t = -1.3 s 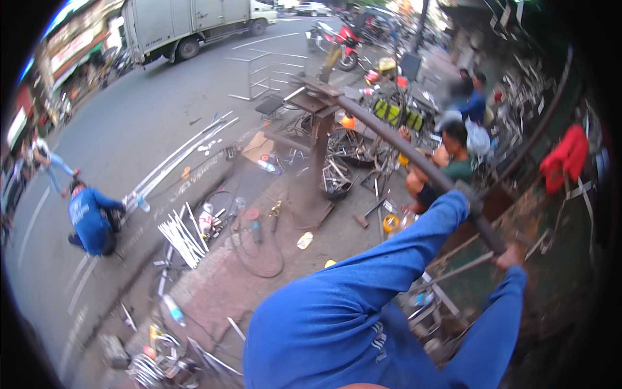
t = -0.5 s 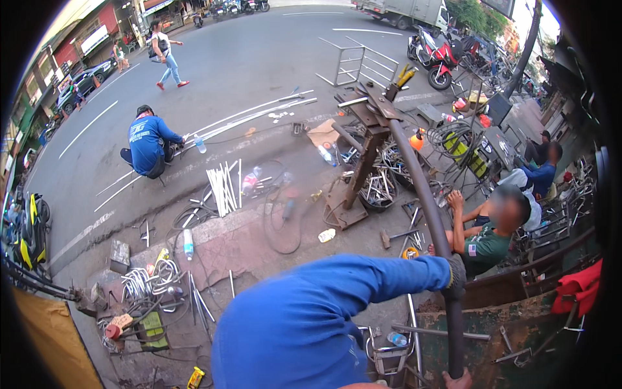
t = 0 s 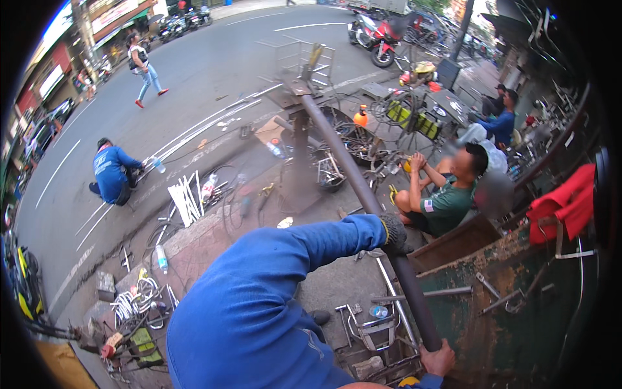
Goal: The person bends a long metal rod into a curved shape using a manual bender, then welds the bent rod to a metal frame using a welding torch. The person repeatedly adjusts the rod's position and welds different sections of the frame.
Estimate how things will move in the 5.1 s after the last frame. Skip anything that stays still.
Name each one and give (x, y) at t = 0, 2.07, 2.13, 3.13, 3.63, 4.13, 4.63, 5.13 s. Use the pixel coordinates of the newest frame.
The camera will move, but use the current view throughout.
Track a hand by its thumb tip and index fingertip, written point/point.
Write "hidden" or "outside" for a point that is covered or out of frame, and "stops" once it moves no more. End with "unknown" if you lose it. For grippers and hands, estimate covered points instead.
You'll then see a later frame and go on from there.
long bender lever handle: (364, 194) (317, 209) (317, 209) (243, 206) (273, 211) (276, 213) (262, 205) (229, 208)
left hand: (409, 253)/(394, 244) (341, 354)/(344, 347) (341, 356)/(345, 349) (187, 348)/(203, 338) (222, 362)/(238, 356) (231, 364)/(239, 352) (166, 344)/(187, 344) (127, 303)/(141, 304)
right hand: (422, 348)/(442, 341) (324, 364)/(346, 368) (326, 364)/(348, 367) (188, 355)/(207, 370) (209, 358)/(234, 373) (217, 352)/(233, 372) (173, 346)/(183, 367) (131, 310)/(137, 327)

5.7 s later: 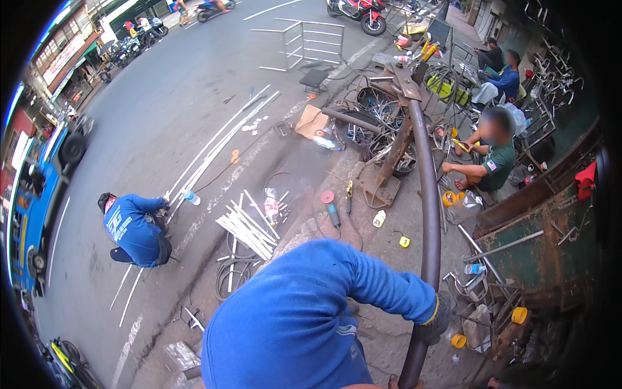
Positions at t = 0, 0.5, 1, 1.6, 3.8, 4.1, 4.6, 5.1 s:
long bender lever handle: (431, 214) (436, 245) (436, 233) (398, 246) (369, 230) (379, 215) (363, 223) (303, 207)
left hand: (432, 340)/(421, 328) (429, 355)/(424, 339) (381, 363)/(390, 358) (340, 361)/(347, 348) (236, 370)/(249, 370) (245, 383)/(260, 384) (253, 361)/(270, 364) (186, 305)/(209, 314)
right hand: (393, 377)/(406, 388) (400, 378)/(419, 384) outside (315, 382)/outside (234, 345)/(245, 369) (239, 346)/(241, 368) (248, 350)/(252, 373) (186, 295)/(186, 320)

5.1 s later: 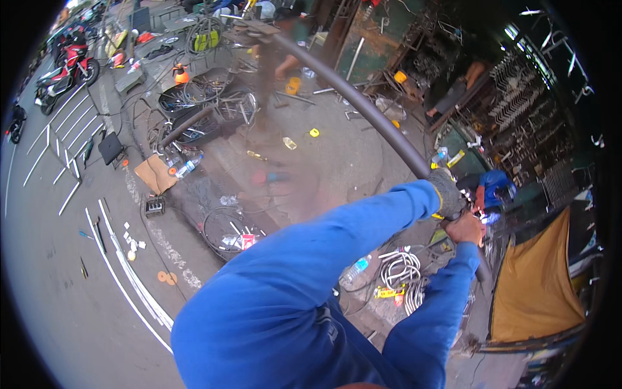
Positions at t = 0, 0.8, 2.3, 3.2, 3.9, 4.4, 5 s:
long bender lever handle: (374, 115) (381, 128) (376, 133) (347, 161) (350, 127) (346, 92) (320, 58)
left hand: (457, 207)/(451, 196) (459, 224)/(456, 216) (442, 265)/(437, 254) (416, 272)/(417, 264) (266, 163)/(264, 150) (211, 48)/(215, 56) (220, 52)/(218, 58)
right hand: (444, 223)/(461, 217) (448, 238)/(465, 236) (427, 281)/(449, 282) (416, 286)/(435, 281) (455, 174)/(462, 168) (429, 110)/(434, 96) (364, 53)/(364, 46)

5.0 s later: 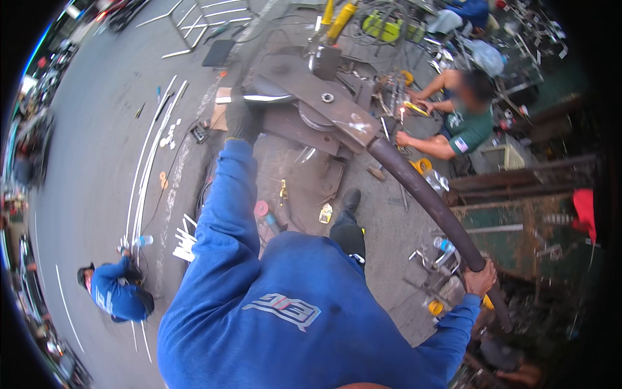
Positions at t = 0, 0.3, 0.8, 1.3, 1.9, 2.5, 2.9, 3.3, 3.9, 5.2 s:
long bender lever handle: (428, 199) (428, 178) (400, 127) stops
shiny metal rod: (272, 99) (265, 109) (261, 121) (267, 129) (275, 122) (276, 106) (283, 110) (290, 175) (296, 167) (196, 23)
yellow-handled locking pliers: (336, 24) (336, 24) (336, 24) (335, 27) (320, 31) (369, 14) (343, 48) (337, 46) (333, 49) (323, 57)
left hand: (245, 91)/(253, 92) (227, 104)/(237, 104) (207, 126)/(223, 125) (207, 125)/(221, 126) (213, 119)/(227, 120) (241, 95)/(237, 100) (231, 99)/(221, 95) (196, 185)/(199, 173) (263, 187)/(261, 180) (222, 72)/(213, 83)
right hand: (469, 267)/(486, 259) (485, 227)/(500, 213) (411, 64)/(402, 38) (337, 22)/(335, 18) (306, 16)/(294, 10) (356, 22)/(348, 18) (341, 67)/(323, 54) (334, 66)/(330, 64) (329, 68)/(322, 60) (325, 76)/(313, 64)

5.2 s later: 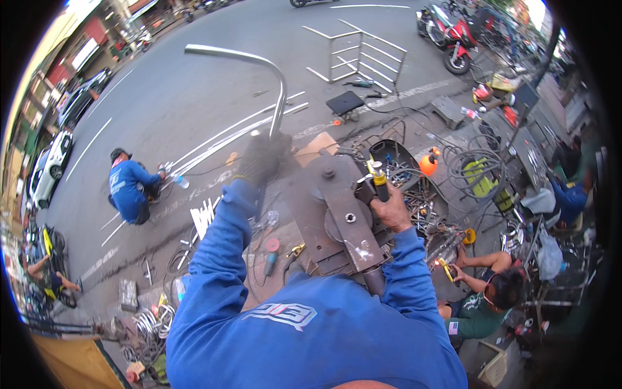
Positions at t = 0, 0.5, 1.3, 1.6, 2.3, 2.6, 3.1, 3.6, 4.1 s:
shiny metal rod: (282, 97) (365, 89) (361, 145) (368, 162) (380, 169) (358, 190) (355, 195) (332, 213) (336, 214)
yellow-handled locking pliers: (379, 182) (397, 194) (405, 192) (412, 192) (405, 152) (399, 156) (381, 164) (406, 183) (420, 192)
left hand: (291, 141)/(283, 143) (371, 95)/(367, 109) (375, 129)/(371, 134) (389, 146)/(376, 154) (374, 171)/(366, 167) (304, 209)/(295, 208) (304, 248)/(301, 237) (290, 257)/(285, 245) (292, 258)/(288, 271)
right hand: (368, 199)/(370, 182) (386, 209)/(378, 190) (391, 199)/(387, 190) (403, 183)/(393, 181) (393, 148)/(390, 153) (384, 159)/(379, 164) (372, 178)/(373, 185) (393, 192)/(387, 185) (407, 205)/(405, 194)

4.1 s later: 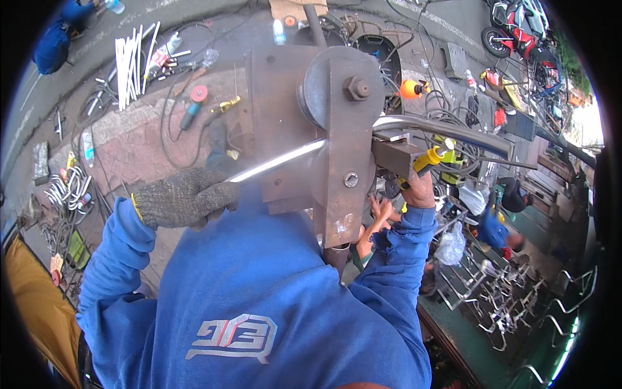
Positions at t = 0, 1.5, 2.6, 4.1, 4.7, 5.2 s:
shiny metal rod: (324, 143) (373, 133) (368, 136) (377, 125) (366, 126) (360, 126)
yellow-handled locking pliers: (424, 162) (412, 207) (406, 203) (465, 195) (417, 28) (392, 20)
left hand: (237, 194)/(224, 201) (253, 191)/(256, 167) (258, 191)/(253, 172) (245, 177)/(250, 155) (240, 176)/(245, 156) (238, 176)/(242, 157)
right hand: (403, 168)/(402, 143) (374, 198)/(383, 178) (370, 197)/(381, 167) (468, 192)/(471, 163) (391, 30)/(389, 31) (373, 23)/(368, 32)

